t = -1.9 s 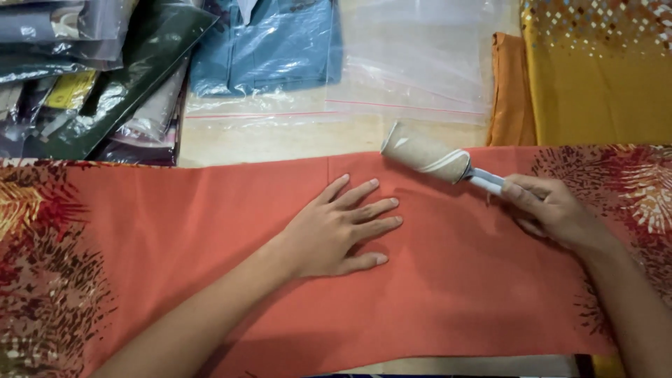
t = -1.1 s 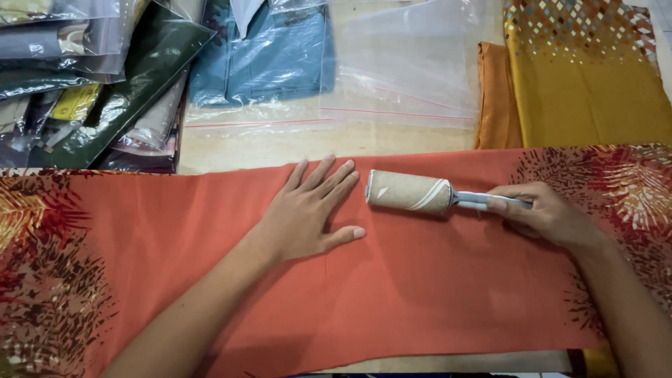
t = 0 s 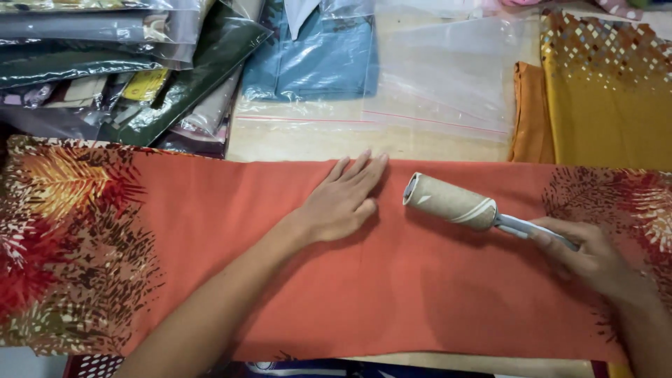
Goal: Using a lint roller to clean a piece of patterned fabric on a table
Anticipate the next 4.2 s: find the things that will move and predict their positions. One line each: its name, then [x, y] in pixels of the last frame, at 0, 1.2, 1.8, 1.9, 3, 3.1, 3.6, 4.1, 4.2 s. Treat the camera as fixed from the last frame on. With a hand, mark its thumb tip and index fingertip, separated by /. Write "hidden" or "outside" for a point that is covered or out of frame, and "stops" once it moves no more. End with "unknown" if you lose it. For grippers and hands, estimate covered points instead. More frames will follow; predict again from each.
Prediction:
lint roller with white handle: [468, 208] [446, 321] [446, 307] [455, 246] [455, 244] [453, 233] [449, 231] [448, 222] [448, 214]
left hand: [368, 199]/[387, 156] [373, 197]/[387, 169] [375, 198]/[388, 169] [374, 197]/[388, 168] [375, 198]/[388, 168] [375, 197]/[388, 168] [375, 197]/[388, 168] [362, 184]/[381, 162] [361, 184]/[382, 163]
right hand: [537, 237]/[516, 235] [518, 328]/[494, 307] [526, 317]/[501, 293] [524, 285]/[505, 268] [506, 230]/[518, 253] [505, 223]/[508, 244] [507, 242]/[502, 239] [507, 236]/[499, 228] [506, 229]/[497, 222]

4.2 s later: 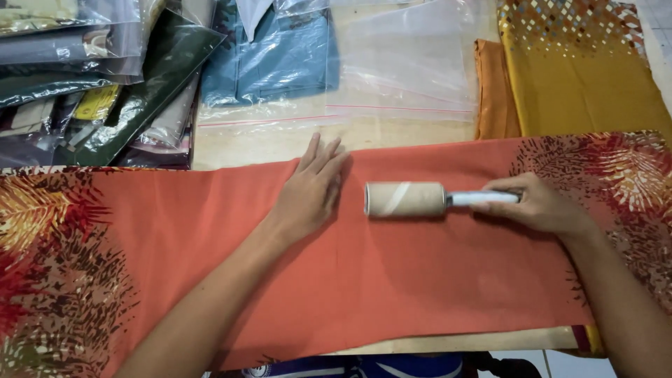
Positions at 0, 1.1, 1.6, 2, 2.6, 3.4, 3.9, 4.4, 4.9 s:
lint roller with white handle: [424, 200] [430, 209] [447, 199] [448, 299] [465, 280] [467, 201] [452, 239] [456, 291] [442, 337]
left hand: [330, 179]/[348, 155] [355, 188]/[364, 177] [355, 191]/[368, 173] stops
right hand: [480, 207]/[472, 201] [497, 230]/[488, 212] [514, 224]/[501, 219] [513, 283]/[497, 282] [538, 272]/[523, 282] [536, 236]/[523, 244] [531, 260]/[511, 259] [531, 285]/[510, 288] [507, 316]/[499, 315]

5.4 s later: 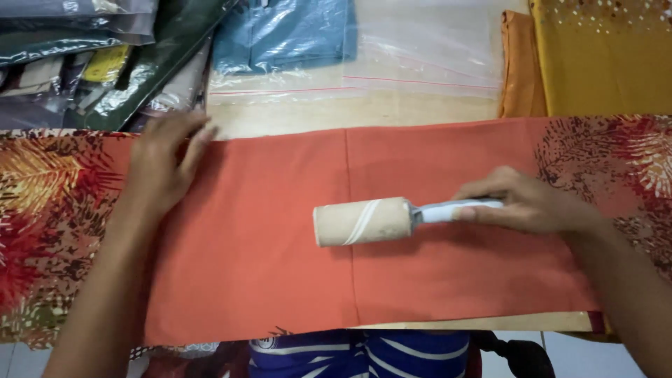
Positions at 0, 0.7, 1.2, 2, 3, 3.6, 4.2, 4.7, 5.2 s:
lint roller with white handle: [384, 218] [375, 191] [380, 165] [378, 207] [357, 233] [367, 197] [371, 207] [388, 143] [359, 146]
left hand: [210, 135]/[209, 116] [204, 144]/[208, 128] [204, 141]/[201, 125] [269, 191]/[272, 144] [269, 190]/[271, 143] [269, 190]/[272, 143] [268, 190]/[271, 144] [269, 190]/[271, 143] [248, 166]/[257, 145]
right hand: [464, 217]/[451, 219] [433, 184]/[443, 205] [443, 173]/[443, 194] [437, 201]/[438, 212] [421, 251]/[419, 240] [430, 225]/[440, 228] [443, 217]/[431, 219] [442, 159]/[451, 187] [417, 182]/[422, 169]

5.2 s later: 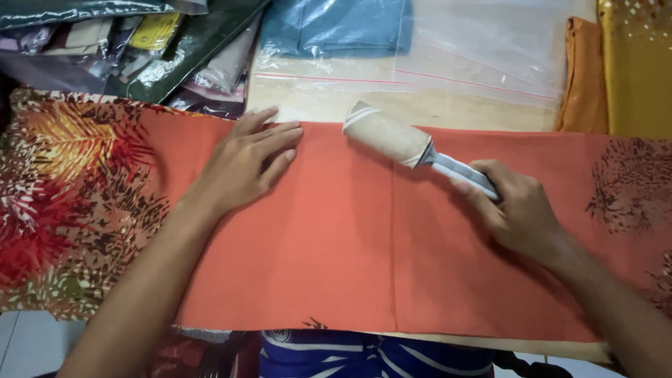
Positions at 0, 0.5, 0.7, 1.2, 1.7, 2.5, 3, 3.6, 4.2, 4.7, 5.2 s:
lint roller with white handle: [404, 144] [362, 200] [347, 263] [365, 197] [381, 127] [391, 114] [384, 123] [384, 120] [382, 122] [376, 133] [370, 152]
left hand: [290, 153]/[301, 132] [288, 152]/[300, 131] [287, 152]/[299, 130] [267, 147]/[286, 128] [273, 151]/[288, 124] [276, 150]/[291, 126] stops
right hand: [464, 188]/[470, 174] [419, 246]/[432, 222] [415, 300]/[421, 271] [443, 202]/[435, 208] [440, 130]/[452, 180] [448, 138]/[454, 176] [438, 145]/[443, 176] [441, 145]/[444, 176] [439, 150]/[436, 172] [437, 151]/[436, 173] [434, 163]/[435, 180]

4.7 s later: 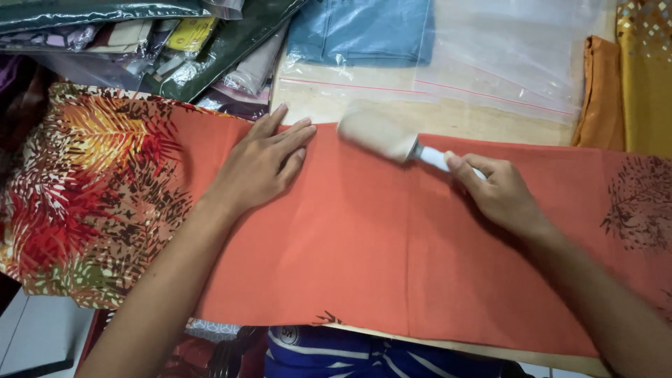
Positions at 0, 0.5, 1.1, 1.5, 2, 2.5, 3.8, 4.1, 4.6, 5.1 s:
lint roller with white handle: [394, 141] [387, 159] [385, 149] [357, 203] [339, 251] [328, 311] [326, 323] [346, 252] [375, 173] [330, 144]
left hand: [299, 154]/[315, 130] [301, 153]/[314, 131] [300, 153]/[314, 130] [301, 153]/[314, 131] [296, 151]/[312, 125] [296, 152]/[312, 126] [296, 151]/[312, 123] [297, 150]/[313, 124] [241, 122]/[260, 113] [198, 150]/[194, 117]
right hand: [455, 161]/[452, 182] [451, 173]/[451, 189] [441, 190]/[447, 183] [417, 244]/[422, 225] [419, 273]/[421, 250] [400, 318]/[407, 291] [397, 324]/[419, 305] [425, 263]/[426, 258] [441, 196]/[443, 199] [385, 181]/[397, 175]

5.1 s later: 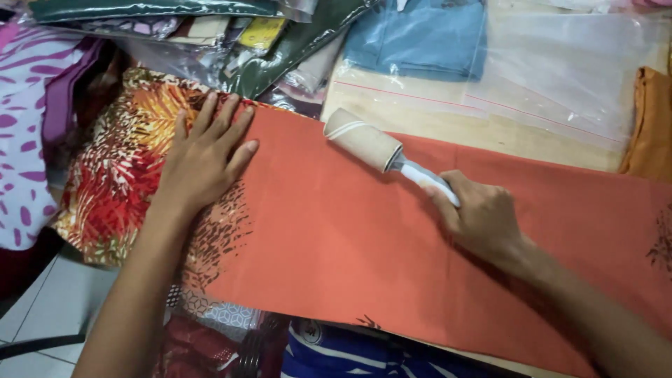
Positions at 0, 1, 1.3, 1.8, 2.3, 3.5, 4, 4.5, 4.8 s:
lint roller with white handle: [378, 149] [354, 187] [405, 118] [385, 139] [354, 174] [331, 210] [372, 147] [350, 177] [379, 139]
left hand: [255, 143]/[253, 112] [258, 144]/[257, 112] [235, 124]/[236, 105] [215, 114]/[188, 89] [209, 94]/[201, 86] [213, 95]/[202, 96] stops
right hand: [431, 190]/[441, 186] [425, 214]/[424, 202] [445, 163]/[451, 172] [429, 180]/[442, 181] [420, 202]/[420, 193] [401, 233]/[402, 215] [421, 187]/[430, 187] [413, 203]/[416, 198] [430, 184]/[433, 180]

